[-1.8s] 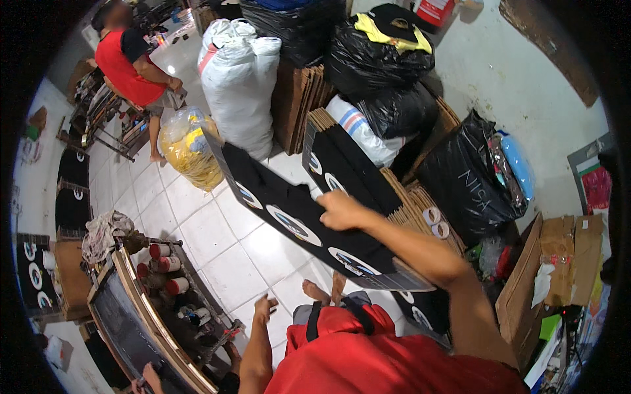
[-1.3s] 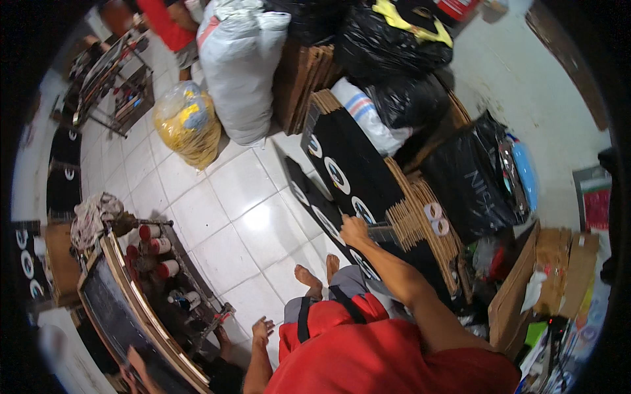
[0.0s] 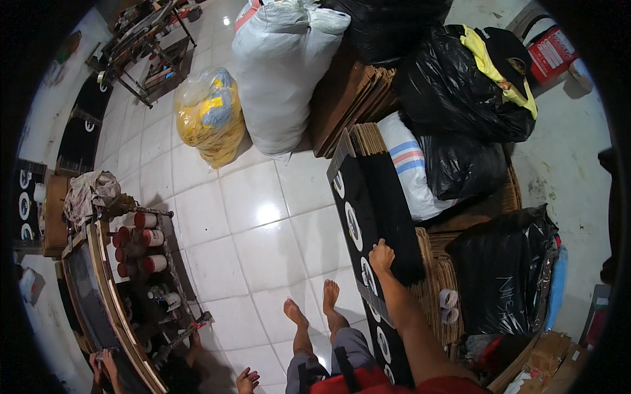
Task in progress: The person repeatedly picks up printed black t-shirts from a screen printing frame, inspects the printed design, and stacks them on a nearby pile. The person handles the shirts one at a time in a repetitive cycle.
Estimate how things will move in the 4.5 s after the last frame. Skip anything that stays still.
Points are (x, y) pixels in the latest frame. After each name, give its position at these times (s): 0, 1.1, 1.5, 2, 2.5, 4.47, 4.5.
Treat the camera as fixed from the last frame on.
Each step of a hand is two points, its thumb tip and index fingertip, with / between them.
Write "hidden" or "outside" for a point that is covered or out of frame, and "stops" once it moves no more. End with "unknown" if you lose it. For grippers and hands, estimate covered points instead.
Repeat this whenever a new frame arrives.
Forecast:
black cat-print t-shirt on a board: (356, 226) (354, 224) (355, 211) stops
left hand: (254, 375)/(248, 369) (247, 373)/(244, 368) (267, 356)/(267, 346) outside outside (116, 323)/(129, 318) (117, 323)/(129, 318)
right hand: (376, 247)/(380, 245) (375, 244)/(381, 241) (330, 275)/(340, 262) (331, 177)/(329, 113) (316, 145)/(295, 90) (278, 247)/(278, 246) (277, 246)/(278, 245)

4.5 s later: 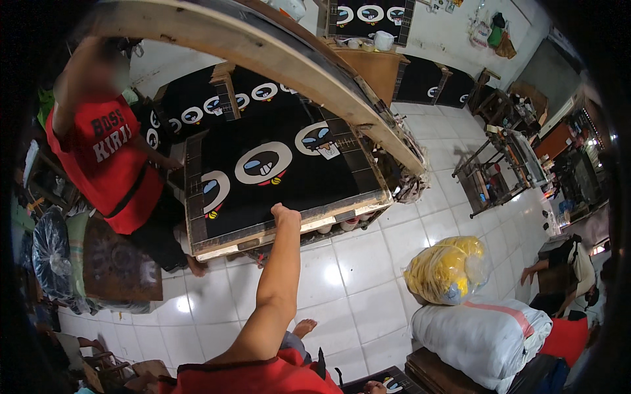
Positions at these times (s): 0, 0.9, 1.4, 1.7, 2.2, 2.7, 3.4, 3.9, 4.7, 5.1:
black cat-print t-shirt on a board: (266, 164) (243, 257) outside outside outside outside outside outside outside outside
left hand: (279, 203)/(283, 214) (233, 335)/(227, 333) outside/(211, 392) outside/(207, 388) outside/(209, 384) outside/(207, 385) outside/(211, 386) outside/(213, 386) (226, 372)/(231, 362) (192, 366)/(195, 367)
right hand: (368, 384)/(369, 383) (415, 384)/(418, 379) outside outside outside/(436, 380) outside/(433, 384) outside outside outside outside

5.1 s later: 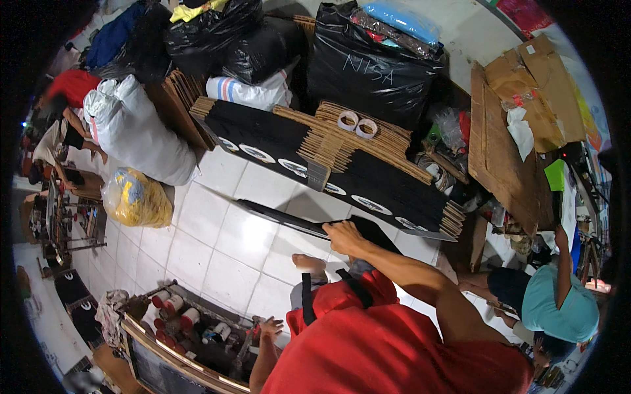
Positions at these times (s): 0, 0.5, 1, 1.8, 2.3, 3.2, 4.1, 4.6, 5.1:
black cat-print t-shirt on a board: (311, 226) (390, 203) (394, 201) (386, 199) (339, 240) (322, 181) (263, 194) stops
left hand: (267, 314)/(274, 315) (308, 297)/(299, 292) (320, 330)/(313, 328) (317, 325)/(315, 323) (310, 312)/(304, 308) (275, 310)/(270, 308) (302, 302)/(299, 302) (244, 315)/(243, 314) (226, 308)/(225, 306)
right hand: (334, 240)/(327, 230) (388, 232)/(388, 229) (396, 219)/(395, 217) (398, 208)/(400, 203) (375, 219)/(373, 212) (364, 197)/(359, 180) (342, 183)/(342, 175) (328, 228)/(329, 224) (303, 211)/(310, 206)

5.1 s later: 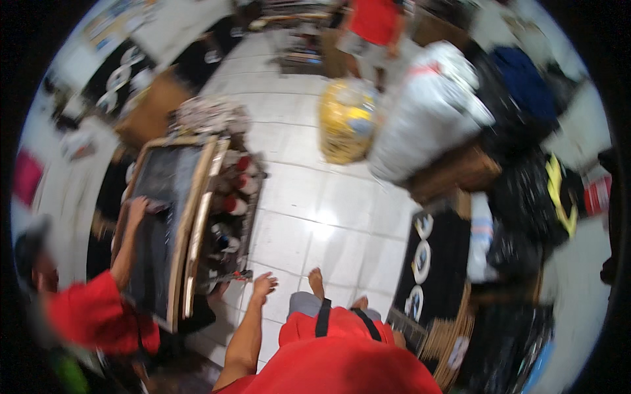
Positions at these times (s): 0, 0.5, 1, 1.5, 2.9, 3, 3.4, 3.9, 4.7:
black cat-print t-shirt on a board: hidden hidden (157, 229) (150, 226) (374, 250) (366, 269) (369, 273) (380, 261) (382, 266)
left hand: (272, 279)/(271, 273) (276, 297)/(277, 294) (183, 223)/(190, 219) (183, 230)/(185, 230) (309, 381)/(301, 356) outside/(298, 369) outside/(298, 373) (308, 385)/(305, 354) (317, 381)/(315, 354)
right hand: (384, 335)/(387, 337) (413, 306)/(415, 301) (409, 287)/(409, 289) (393, 259)/(390, 258) (516, 115)/(516, 118) (512, 118)/(513, 121) (510, 123)/(512, 127) (525, 118)/(529, 126) (541, 127)/(543, 132)

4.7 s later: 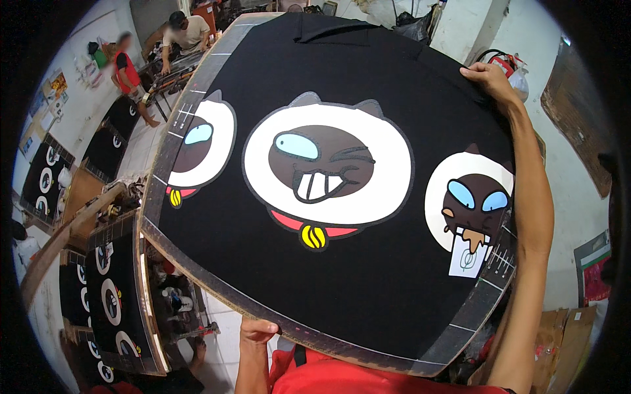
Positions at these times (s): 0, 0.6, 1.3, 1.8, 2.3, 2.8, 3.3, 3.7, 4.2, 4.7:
black cat-print t-shirt on a board: (327, 172) (339, 168) (345, 162) (294, 213) (329, 266) (352, 248) (353, 229) stops
left hand: (276, 328)/(271, 295) (282, 329)/(277, 300) (287, 320)/(285, 290) (265, 288)/(259, 279) (250, 371)/(254, 373) (265, 334)/(258, 328) (279, 373)/(274, 371) (269, 350)/(261, 348) (271, 357)/(263, 355) (270, 353)/(262, 350)
right hand: (463, 72)/(468, 78) (468, 71)/(472, 78) (478, 71)/(482, 76) (373, 164)/(365, 146) (345, 267)/(347, 262) (372, 254)/(378, 247) (373, 241)/(377, 240) stops

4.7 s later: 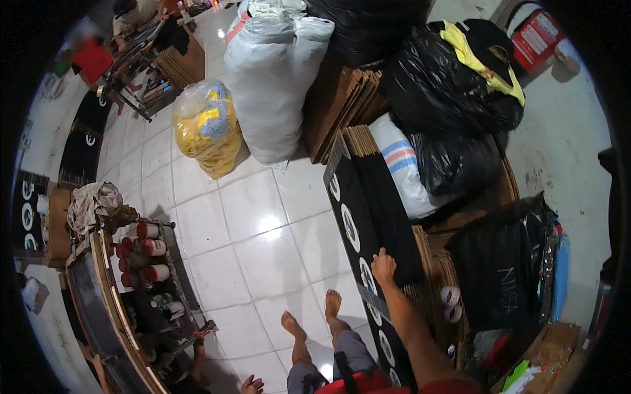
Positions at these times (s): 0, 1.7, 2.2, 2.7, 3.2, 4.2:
black cat-print t-shirt on a board: (353, 227) (304, 196) stops
left hand: (258, 382)/(252, 376) (208, 339)/(207, 335) (175, 315)/(176, 311) (164, 315)/(166, 310) (144, 318)/(147, 314) (145, 326)/(147, 318)
right hand: (376, 256)/(383, 251) (324, 267)/(324, 263) (271, 264)/(273, 260) (293, 245)/(295, 247) (267, 238)/(265, 237) (269, 246)/(267, 247)

